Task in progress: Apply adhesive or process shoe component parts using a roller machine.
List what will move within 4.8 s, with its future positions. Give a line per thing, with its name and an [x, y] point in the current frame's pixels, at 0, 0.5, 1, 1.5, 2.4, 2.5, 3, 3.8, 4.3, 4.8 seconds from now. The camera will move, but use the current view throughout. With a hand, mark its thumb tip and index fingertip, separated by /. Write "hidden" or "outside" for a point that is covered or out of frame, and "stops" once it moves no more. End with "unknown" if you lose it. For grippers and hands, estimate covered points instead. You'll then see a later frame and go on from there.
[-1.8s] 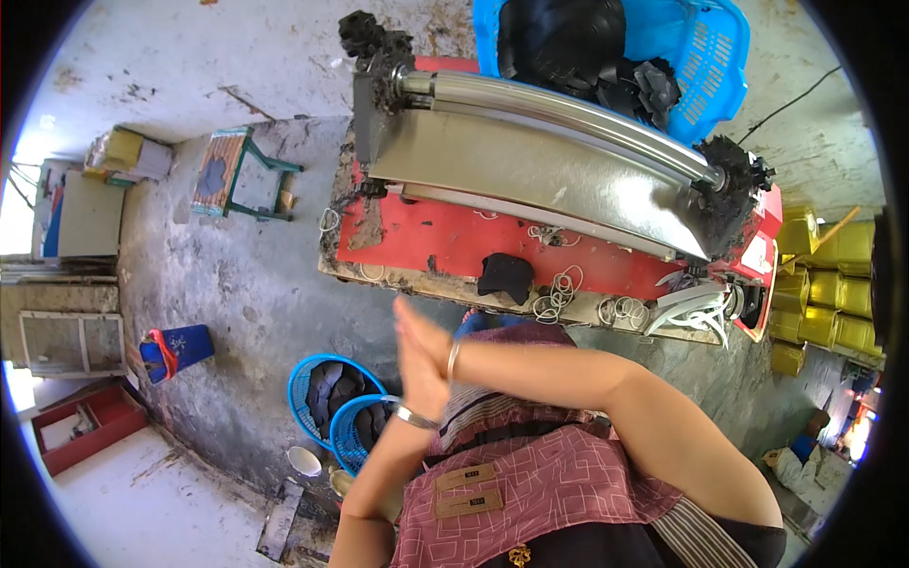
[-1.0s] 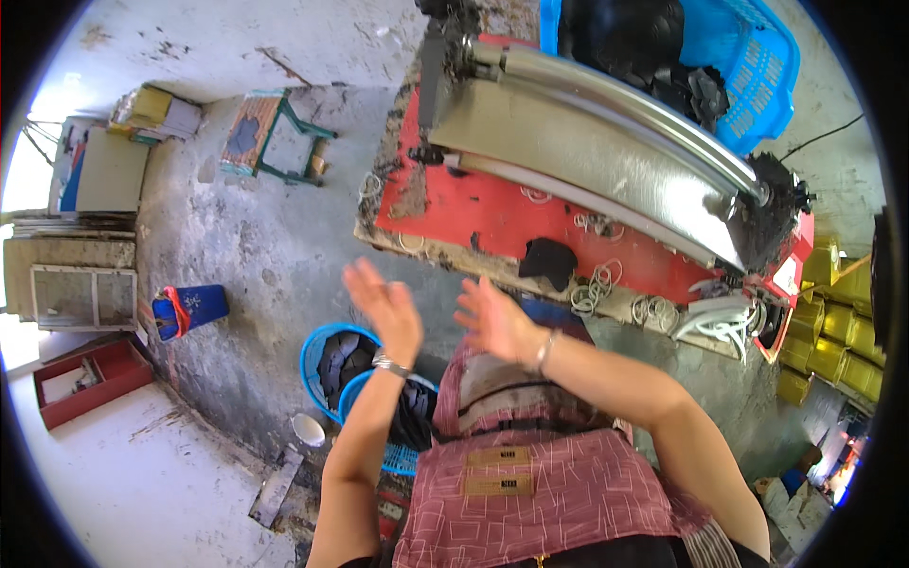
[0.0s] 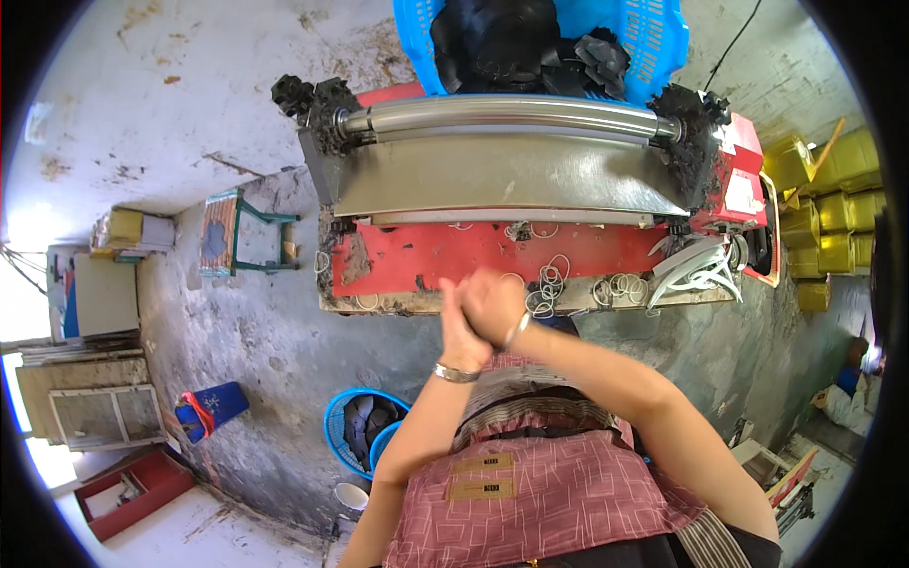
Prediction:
stack of black leather pieces: [476, 310] [473, 343] [464, 307] [487, 321] [521, 296] [528, 292] [543, 286] [562, 277] [587, 280] [639, 295]
left hand: [444, 279]/[483, 270] [428, 309]/[476, 301] [469, 307]/[461, 306] [489, 325]/[486, 310] [523, 318]/[519, 292] [524, 312]/[516, 287] [537, 309]/[532, 295] [538, 288]/[535, 272] [553, 300]/[553, 292] [592, 285]/[594, 280]
right hand: [481, 257]/[488, 262] [472, 289]/[466, 307] [472, 308]/[474, 297] [510, 328]/[507, 306] [537, 315]/[536, 301] [542, 310]/[541, 298] [553, 303]/[548, 291] [569, 293]/[570, 283] [559, 296]/[559, 281] [619, 293]/[622, 281]

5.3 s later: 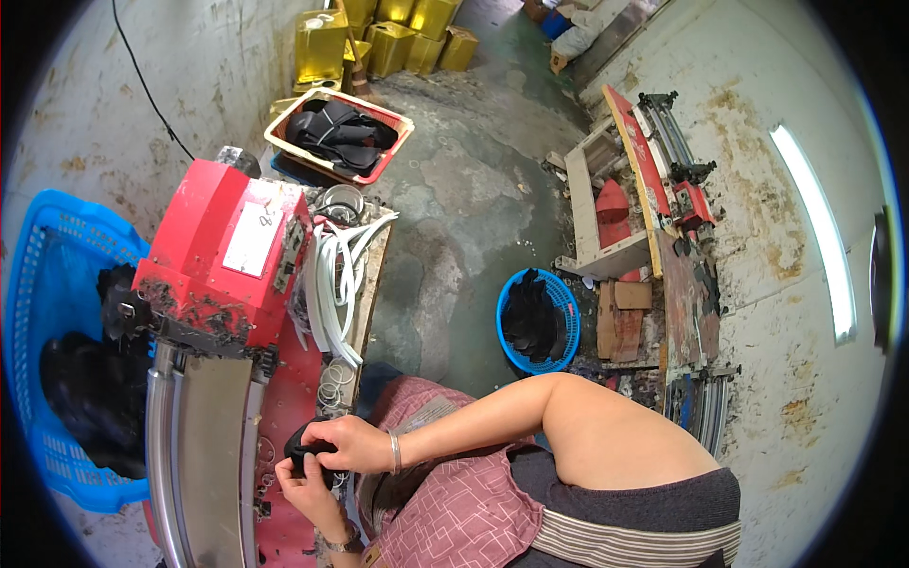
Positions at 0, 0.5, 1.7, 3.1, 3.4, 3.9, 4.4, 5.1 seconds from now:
stack of black leather pieces: [308, 452] [324, 481] [238, 448] [235, 463] [230, 465] [233, 453] [234, 458] [239, 459]
bunch of black leather pieces: hidden hidden hidden [123, 418] [166, 413] [165, 423] [136, 410] [126, 411]
left hand: [305, 456]/[304, 459] [299, 494]/[293, 468] [225, 451]/[220, 446] [215, 464]/[228, 480] [211, 462]/[226, 489] [208, 451]/[228, 474] [215, 466]/[230, 483] [215, 462]/[229, 481]
right hand: [321, 453]/[309, 438] [325, 468]/[307, 459] [221, 430]/[193, 417] [117, 421]/[122, 423] [160, 411]/[160, 417] [153, 433]/[163, 433] [128, 417]/[131, 421] [122, 412]/[124, 423]

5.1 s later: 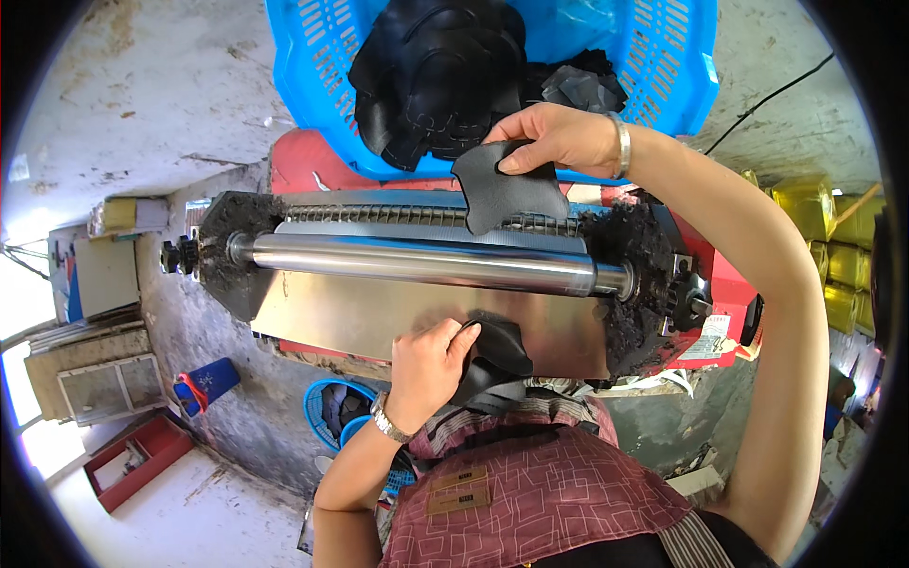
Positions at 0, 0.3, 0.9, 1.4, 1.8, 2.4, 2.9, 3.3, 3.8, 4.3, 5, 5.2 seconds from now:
stack of black leather pieces: [494, 364] [499, 370] [496, 352] [488, 372] [494, 359] [485, 384] [491, 356] [498, 356] [489, 350] [486, 351] [493, 406] [494, 400]
bunch of black leather pieces: [506, 187] [540, 325] [512, 215] [518, 245] [516, 229] [547, 286] [505, 247] [500, 254] [497, 185] [501, 200] [517, 376] [542, 364]
left hand: [476, 326]/[454, 340] [476, 340]/[446, 365] [475, 323]/[454, 336] [476, 331]/[444, 355] [477, 325]/[459, 335] [473, 347]/[440, 373] [485, 323]/[464, 332] [484, 307]/[459, 326] [476, 322]/[454, 331] [468, 321]/[446, 334] [485, 361]/[450, 383] [484, 365]/[463, 376]
right hand: [505, 185]/[479, 175] [546, 298]/[530, 287] [498, 201]/[483, 194] [513, 228]/[494, 224] [500, 215]/[488, 211] [547, 280]/[530, 272] [493, 232]/[487, 230] [492, 237]/[480, 235] [493, 183]/[478, 182] [496, 185]/[473, 181] [529, 350]/[519, 339] [544, 342]/[532, 334]

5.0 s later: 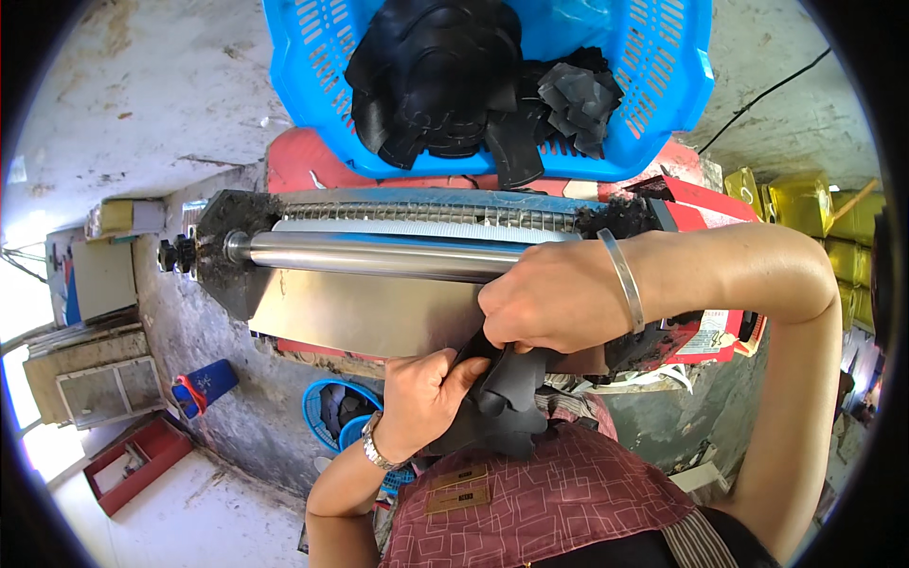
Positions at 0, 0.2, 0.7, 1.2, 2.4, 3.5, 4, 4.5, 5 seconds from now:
stack of black leather pieces: [493, 403] [493, 397] [490, 398] [497, 415] [484, 354] [483, 366] [468, 393] [476, 388] [485, 360]
bunch of black leather pieces: [517, 372] [543, 359] [579, 380] [596, 373] [499, 199] [483, 186] [571, 311] [533, 370] [518, 251]
left hand: [484, 357]/[449, 380] [483, 362]/[462, 373] [486, 373]/[465, 379] [487, 399]/[478, 388] [472, 320]/[459, 332] [473, 346]/[464, 351] [473, 360]/[447, 378] [478, 344]/[458, 356] [475, 329]/[456, 348]
right hand: [528, 346]/[518, 335] [543, 338]/[531, 330] [564, 369]/[549, 362] [579, 368]/[562, 363] [491, 192]/[463, 186] [488, 165]/[463, 168] [584, 312]/[566, 293] [545, 343]/[518, 328] [504, 237]/[493, 232]

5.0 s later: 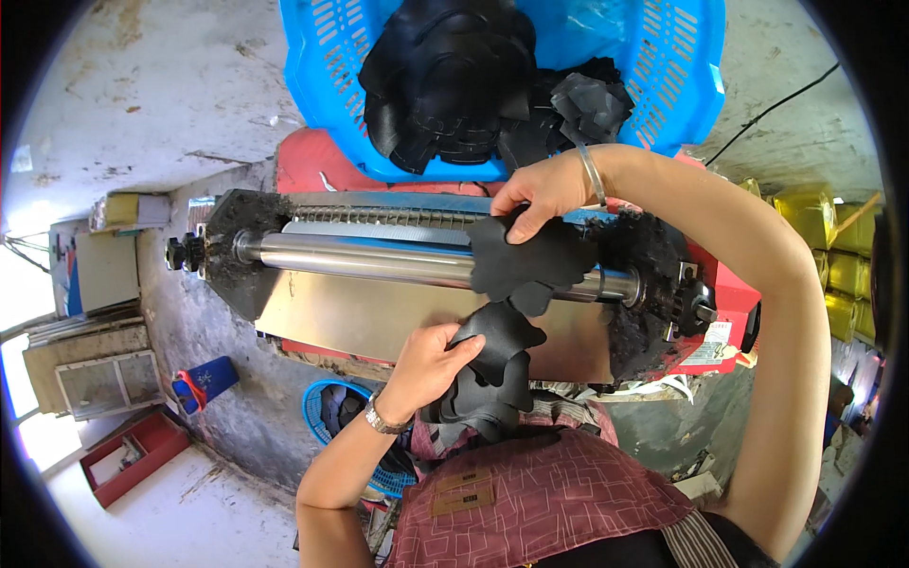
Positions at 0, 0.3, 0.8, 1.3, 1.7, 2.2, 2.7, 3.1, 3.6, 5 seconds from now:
stack of black leather pieces: [493, 366] [506, 359] [500, 362] [501, 353] [495, 372] [496, 354] [512, 351] [497, 347] [503, 353] [509, 348]
bunch of black leather pieces: [528, 260] [514, 254] [507, 250] [527, 258] [535, 339] [519, 263] [392, 110] [401, 102] stops
bunch of black leather pieces: hidden hidden hidden hidden hidden hidden hidden hidden [491, 188] [509, 248]
left hand: [484, 336]/[464, 354] [492, 338]/[478, 329] [486, 334]/[460, 347] [485, 312]/[460, 325] [497, 342]/[471, 347] [483, 323]/[460, 321] [494, 354]/[481, 339] [483, 352]/[469, 335] [488, 328]/[473, 333] [496, 321]/[476, 326]
right hand: [517, 246]/[504, 240] [502, 227]/[482, 226] [516, 252]/[484, 245] [522, 240]/[490, 237] [539, 333]/[509, 327] [510, 249]/[486, 247] [397, 106]/[380, 94] [435, 173]/[434, 169] [500, 186]/[492, 177] [510, 238]/[488, 232]

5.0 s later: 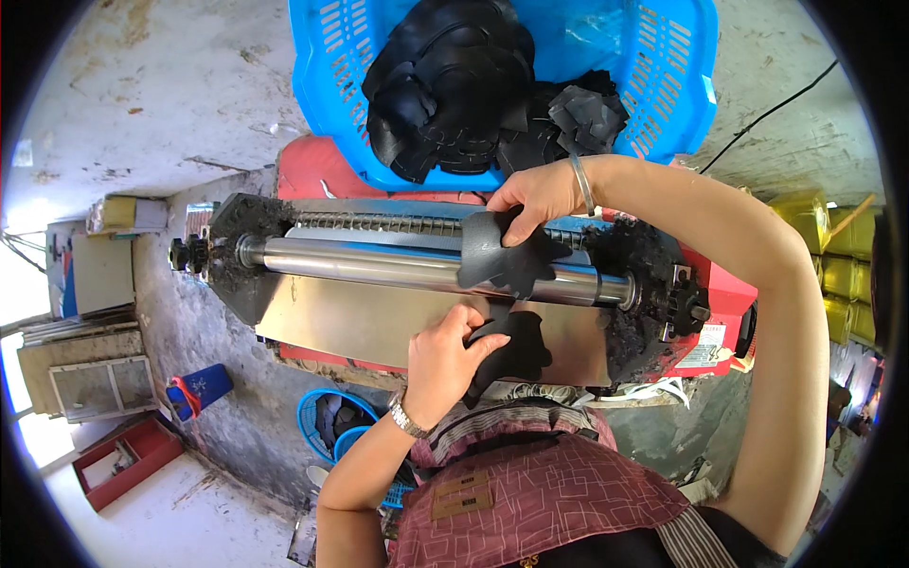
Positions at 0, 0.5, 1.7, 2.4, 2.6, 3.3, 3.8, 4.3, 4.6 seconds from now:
stack of black leather pieces: [508, 352] [505, 349] [504, 347] [498, 400] [492, 367] [499, 350] [499, 345] [484, 353] [469, 303]
bunch of black leather pieces: [508, 254] [497, 242] [503, 252] [544, 369] [512, 225] [512, 243] [503, 253] [512, 246] [500, 257]
left hand: [495, 326]/[476, 331] [487, 316]/[463, 328] [487, 314]/[464, 323] [504, 358]/[467, 373] [489, 337]/[454, 359] [493, 339]/[470, 343] [491, 317]/[464, 335] [475, 345]/[467, 330] [473, 321]/[464, 314]
right hand: [509, 245]/[488, 239] [503, 233]/[483, 227] [503, 242]/[484, 239] [547, 347]/[526, 333] [517, 235]/[499, 235] [510, 236]/[488, 227] [500, 248]/[484, 244] [510, 238]/[490, 232] [501, 240]/[476, 236]

